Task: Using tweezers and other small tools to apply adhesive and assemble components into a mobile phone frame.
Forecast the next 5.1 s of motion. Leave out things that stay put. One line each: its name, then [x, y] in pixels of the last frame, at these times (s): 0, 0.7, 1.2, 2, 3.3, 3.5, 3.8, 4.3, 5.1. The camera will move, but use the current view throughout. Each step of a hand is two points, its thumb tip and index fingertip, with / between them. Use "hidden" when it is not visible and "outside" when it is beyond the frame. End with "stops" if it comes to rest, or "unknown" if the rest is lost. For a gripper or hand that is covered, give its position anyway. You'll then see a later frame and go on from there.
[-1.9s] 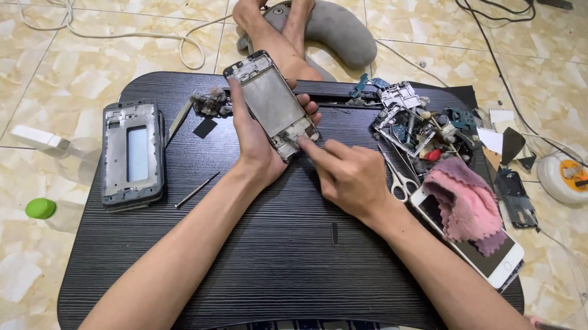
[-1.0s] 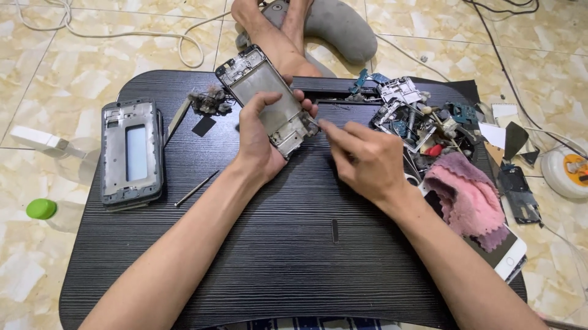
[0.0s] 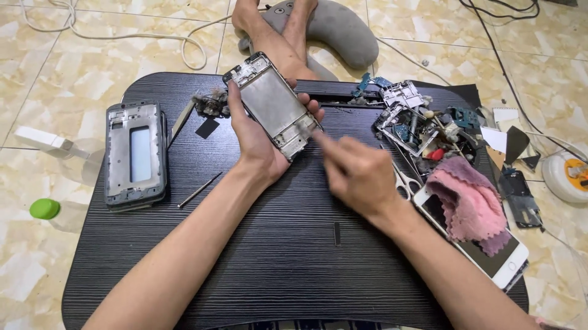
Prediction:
phone frame with metal plate: [272, 105] [277, 95] [270, 93] [268, 95] [272, 96] [269, 97] [269, 96] [269, 98] [299, 106]
thin cleaning swab with gray tip: [311, 132] [296, 138] [297, 140] [290, 153] [299, 142] [289, 151] [304, 138] [304, 136] [252, 144]
left hand: [224, 81]/[291, 79] [234, 78]/[298, 72] [221, 82]/[285, 67] [222, 82]/[285, 67] [227, 84]/[287, 70] [225, 86]/[284, 71] [225, 85]/[285, 71] [228, 87]/[285, 72] [261, 81]/[313, 83]
right hand: [325, 150]/[310, 134] [317, 156]/[299, 142] [311, 161]/[295, 143] [310, 167]/[294, 152] [315, 158]/[297, 143] [307, 169]/[289, 154] [321, 155]/[305, 141] [322, 151]/[308, 138] [279, 165]/[260, 150]

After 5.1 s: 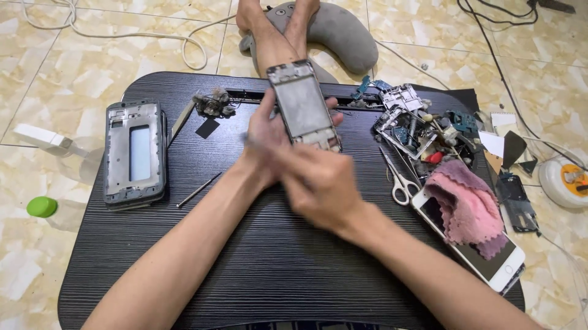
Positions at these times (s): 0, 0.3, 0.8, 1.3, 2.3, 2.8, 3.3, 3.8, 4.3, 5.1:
phone frame with metal plate: [303, 107] [306, 116] [300, 111] [289, 102] [287, 106] [300, 101] stops
thin cleaning swab with gray tip: [258, 144] [165, 171] [203, 194] stops
metal tweezers: [198, 190] [198, 190] [277, 160] [348, 134] [356, 150] [353, 149] [349, 153] stops
left hand: [265, 82]/[317, 85] [271, 84]/[319, 87] [261, 84]/[314, 84] [252, 81]/[308, 83] [252, 78]/[302, 84] [270, 73]/[319, 91] [276, 72]/[320, 92] [278, 75]/[322, 93] [278, 74]/[322, 94] [269, 74]/[319, 92]
right hand: [283, 165]/[264, 150] [202, 175]/[185, 170] [222, 162]/[206, 147] [359, 132]/[332, 103] [329, 145]/[327, 133] [320, 147]/[319, 135] [316, 153]/[313, 145] [312, 154]/[313, 144] [310, 152]/[311, 140] [314, 148]/[314, 139]

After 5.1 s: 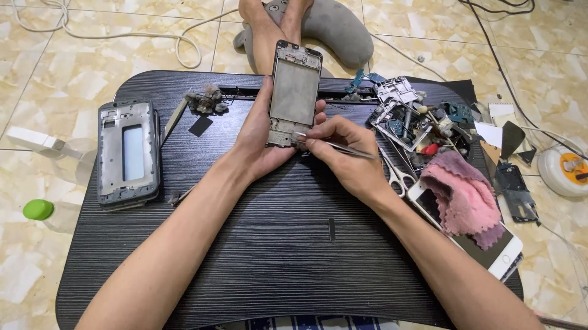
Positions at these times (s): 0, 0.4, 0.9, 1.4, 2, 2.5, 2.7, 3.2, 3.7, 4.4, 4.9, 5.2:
phone frame with metal plate: [295, 94] [294, 94] [283, 93] [277, 91] [273, 92] [274, 91] [275, 92] [276, 92] [279, 92] [297, 93] [301, 96] [302, 95]
left hand: [260, 70]/[312, 87] [259, 72]/[311, 88] [244, 83]/[296, 76] [235, 85]/[297, 77] [233, 86]/[297, 83] [233, 85]/[296, 84] [236, 86]/[297, 85] [237, 85]/[298, 84] [240, 84]/[302, 87] [260, 73]/[320, 91] stops
right hand: [307, 144]/[307, 135] [307, 137]/[308, 127] [311, 132]/[313, 127] [306, 134]/[306, 128] [300, 139]/[295, 132] [297, 138]/[294, 130] [304, 135]/[303, 128] [306, 135]/[305, 127] [303, 135]/[305, 127] [310, 135]/[313, 128] [305, 141]/[308, 132] [306, 145]/[307, 141]

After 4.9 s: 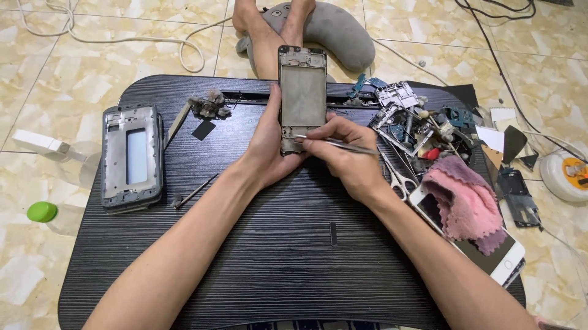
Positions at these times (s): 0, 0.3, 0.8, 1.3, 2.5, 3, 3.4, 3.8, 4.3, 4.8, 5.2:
phone frame with metal plate: [302, 98] [303, 96] [299, 96] [299, 97] [285, 91] stops
metal tweezers: [336, 144] [335, 146] [350, 143] [346, 143] [355, 142] [351, 142] [346, 144] [342, 148] [351, 142] [343, 144] [348, 144]
left hand: [266, 75]/[323, 94] [265, 77]/[322, 94] [262, 76]/[319, 93] [261, 78]/[319, 93] [298, 88]/[295, 91] [291, 91]/[294, 97] [291, 95]/[293, 101] [291, 90]/[293, 96] [292, 98]/[294, 102] [292, 90]/[295, 94] [291, 92]/[294, 97]
right hand: [306, 142]/[310, 134] [308, 146]/[308, 142] [318, 140]/[323, 133] [313, 136]/[320, 129] [319, 131]/[331, 124] [319, 128]/[328, 127] [315, 130]/[322, 131] [310, 134]/[317, 137] [316, 129]/[323, 130] [308, 137]/[317, 137] [312, 134]/[321, 131]

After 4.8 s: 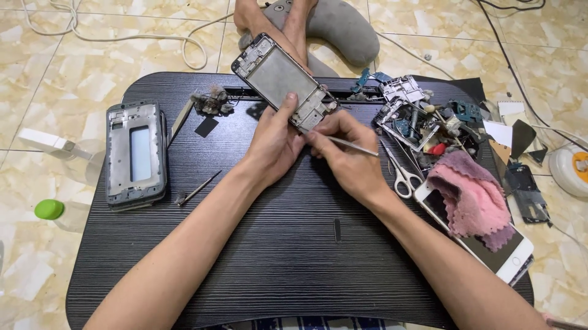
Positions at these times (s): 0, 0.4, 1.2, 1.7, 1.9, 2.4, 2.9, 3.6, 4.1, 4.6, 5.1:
metal tweezers: [344, 142] [349, 142] [355, 139] [334, 143] [329, 142] [357, 138] [342, 140] [331, 148] [338, 152] [351, 156] [326, 122]
left hand: [292, 87]/[296, 92] [291, 90]/[294, 95] [291, 89]/[295, 93] [295, 90]/[317, 95] [297, 93]/[301, 105] [298, 89]/[302, 95] [286, 92]/[296, 87] [284, 93]/[290, 83] [290, 95]/[297, 85] [292, 100]/[294, 89] [285, 98]/[285, 83]
right hand: [309, 135]/[317, 135] [312, 132]/[322, 128] [317, 129]/[323, 129] [301, 134]/[310, 127] [295, 139]/[304, 128] [321, 125]/[329, 118] [311, 132]/[318, 126] [304, 128]/[317, 136] [308, 130]/[321, 138] [316, 137]/[316, 144] [336, 139]/[336, 122]

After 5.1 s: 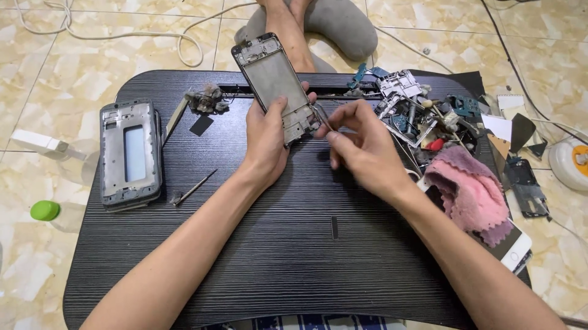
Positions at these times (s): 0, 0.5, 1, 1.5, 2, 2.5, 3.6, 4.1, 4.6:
left hand: [282, 95]/[281, 80] [266, 89]/[268, 78] [276, 93]/[274, 80] [275, 93]/[272, 81] [274, 92]/[273, 81] [275, 91]/[275, 79] stops
right hand: [333, 136]/[333, 119] [316, 123]/[303, 116] [322, 122]/[306, 118] [325, 122]/[311, 119] [316, 127]/[301, 123] [316, 128]/[298, 120] [315, 127]/[298, 122] stops

